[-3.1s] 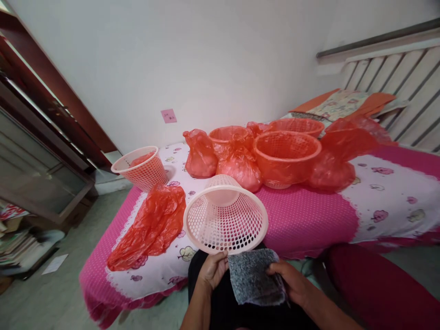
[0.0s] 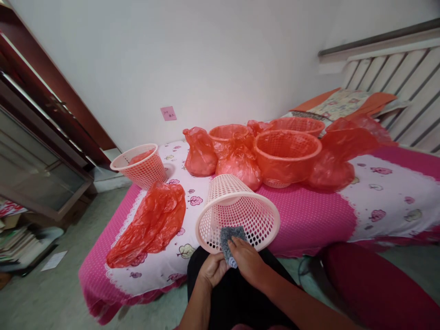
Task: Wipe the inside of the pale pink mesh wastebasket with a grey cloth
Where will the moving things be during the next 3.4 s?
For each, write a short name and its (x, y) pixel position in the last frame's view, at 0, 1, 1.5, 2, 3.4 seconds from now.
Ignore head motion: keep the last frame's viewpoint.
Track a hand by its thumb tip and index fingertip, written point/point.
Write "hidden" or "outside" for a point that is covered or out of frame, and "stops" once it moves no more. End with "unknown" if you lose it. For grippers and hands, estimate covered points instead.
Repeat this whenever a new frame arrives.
grey cloth: (232, 243) (230, 255) (239, 286) (282, 272) (268, 245)
left hand: (231, 252)/(233, 247) (219, 238)/(232, 240) (222, 241)/(230, 242) (226, 254)/(224, 246) (236, 251)/(234, 247)
right hand: (235, 250)/(228, 241) (238, 271)/(224, 253) (250, 285)/(237, 274) (292, 270)/(280, 258) (278, 245)/(268, 234)

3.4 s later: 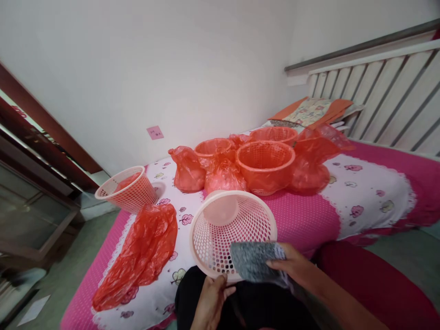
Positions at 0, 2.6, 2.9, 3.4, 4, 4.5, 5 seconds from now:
grey cloth: (257, 262) (234, 261) (235, 264) (237, 280) (254, 268) (248, 276) (235, 225)
left hand: (229, 272)/(227, 268) (230, 272)/(230, 263) (226, 264)/(233, 262) (224, 261)/(233, 265) (233, 266)/(232, 260) (232, 269)/(227, 253) (234, 270)/(227, 258)
right hand: (265, 261)/(256, 250) (234, 271)/(230, 269) (237, 277)/(229, 271) (246, 305)/(231, 283) (261, 264)/(251, 254) (252, 272)/(243, 264) (241, 235)/(231, 216)

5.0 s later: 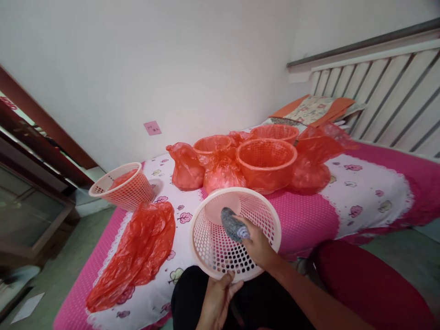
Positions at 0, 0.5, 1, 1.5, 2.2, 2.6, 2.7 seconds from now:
grey cloth: (234, 225) (224, 224) (227, 237) (230, 254) (236, 279) (236, 291) (236, 293)
left hand: (233, 270)/(226, 258) (232, 273)/(223, 258) (232, 276)/(221, 259) (226, 268)/(227, 262) (221, 262)/(230, 265) (222, 264)/(229, 269) (224, 266)/(228, 271)
right hand: (241, 235)/(231, 216) (223, 232)/(219, 225) unknown

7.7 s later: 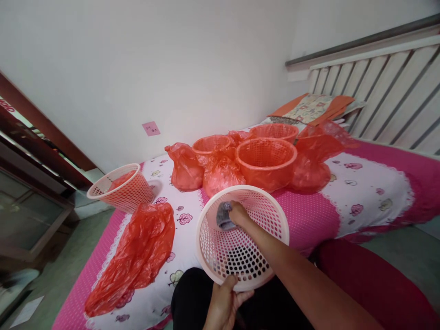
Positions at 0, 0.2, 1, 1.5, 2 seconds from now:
pale pink mesh wastebasket: (241, 237) (244, 237) (229, 235) (195, 231) (200, 236)
grey cloth: hidden hidden (229, 243) (304, 247) (260, 292)
left hand: (238, 273)/(231, 262) (238, 273)/(231, 260) (225, 273)/(225, 266) (196, 269)/(195, 266) (178, 286)/(179, 277)

